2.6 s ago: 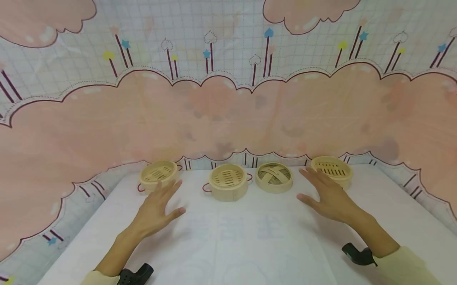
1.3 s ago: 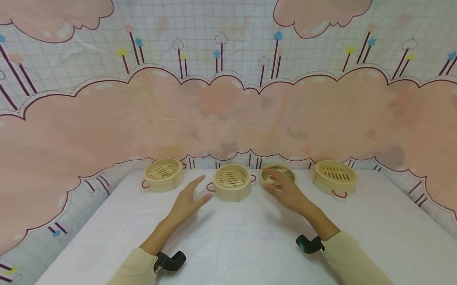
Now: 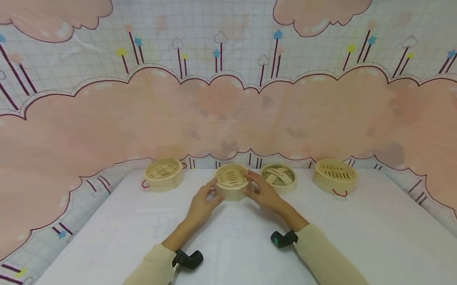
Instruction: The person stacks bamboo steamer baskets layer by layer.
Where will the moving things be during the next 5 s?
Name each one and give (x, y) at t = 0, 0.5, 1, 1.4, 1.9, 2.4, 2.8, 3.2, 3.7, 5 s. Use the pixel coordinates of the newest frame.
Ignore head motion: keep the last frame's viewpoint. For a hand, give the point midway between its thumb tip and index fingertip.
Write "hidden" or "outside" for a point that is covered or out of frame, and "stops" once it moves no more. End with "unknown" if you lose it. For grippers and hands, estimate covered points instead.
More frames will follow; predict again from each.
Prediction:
bamboo steamer basket with red handles: (232, 182) (232, 181) (231, 182) (232, 184) (233, 186) (233, 187) (233, 188) (233, 188) (234, 189) (218, 193)
left hand: (215, 187) (215, 188) (214, 188) (214, 188) (215, 188) (215, 188) (215, 188) (216, 188) (216, 189) (196, 193)
right hand: (239, 182) (240, 184) (239, 185) (238, 188) (238, 191) (238, 192) (238, 193) (240, 192) (241, 192) (228, 194)

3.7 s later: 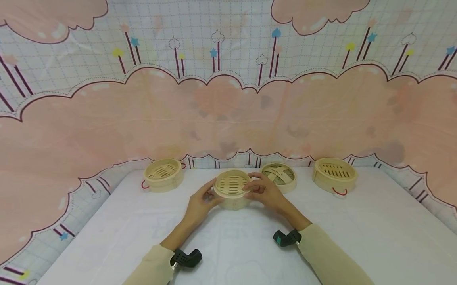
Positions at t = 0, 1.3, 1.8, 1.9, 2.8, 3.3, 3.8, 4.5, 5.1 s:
bamboo steamer basket with red handles: (233, 189) (217, 194) (213, 197) (214, 199) (226, 211) (226, 213) (226, 216) stops
left hand: (215, 189) (196, 193) (191, 199) (192, 200) (203, 213) (203, 214) (203, 216) stops
right hand: (240, 192) (227, 194) (223, 199) (224, 200) (235, 215) (234, 217) (236, 218) (237, 217) (239, 215)

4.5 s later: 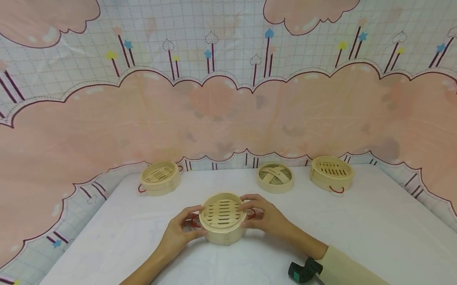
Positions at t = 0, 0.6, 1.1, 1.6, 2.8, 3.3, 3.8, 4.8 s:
left hand: (201, 220) (200, 219) (200, 218) (199, 217) (169, 187) (159, 183) (152, 183) (152, 183)

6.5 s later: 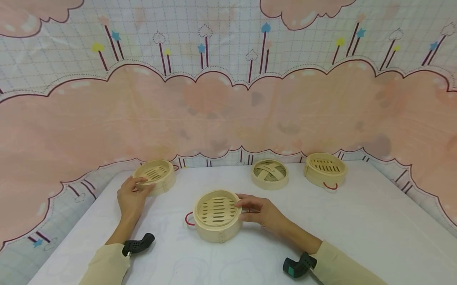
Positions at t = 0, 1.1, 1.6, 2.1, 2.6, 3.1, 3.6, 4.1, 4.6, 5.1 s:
bamboo steamer basket with red handles: (155, 177) (159, 176) (164, 173) (171, 170) (189, 169) (200, 171) (205, 180) (210, 187) (211, 194) (212, 196)
left hand: (145, 182) (149, 180) (151, 178) (155, 176) (171, 176) (179, 180) (183, 188) (188, 195) (187, 198) (188, 200)

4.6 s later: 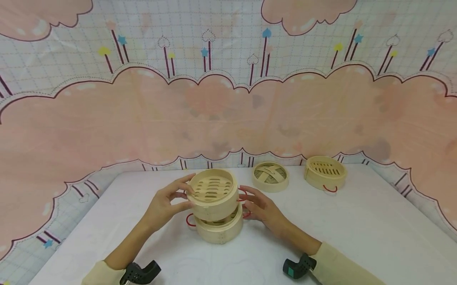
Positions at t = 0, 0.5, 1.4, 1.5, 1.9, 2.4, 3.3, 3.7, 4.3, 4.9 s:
bamboo steamer basket with red handles: (213, 194) (213, 196) (215, 201) stops
left hand: (189, 198) (189, 200) (190, 204) (189, 204) (189, 206) (190, 208) (191, 206) stops
right hand: (238, 194) (237, 196) (237, 203) (237, 203) (237, 204) (238, 206) (237, 207) (237, 204) (236, 200) (237, 199)

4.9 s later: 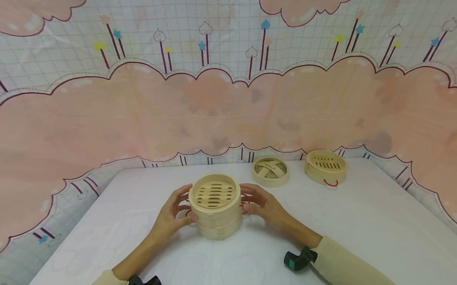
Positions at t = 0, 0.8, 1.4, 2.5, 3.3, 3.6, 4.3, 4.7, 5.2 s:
right hand: (237, 196) (237, 196) (238, 195) (237, 192) (237, 192) (237, 192) (243, 185) (263, 165) (290, 151)

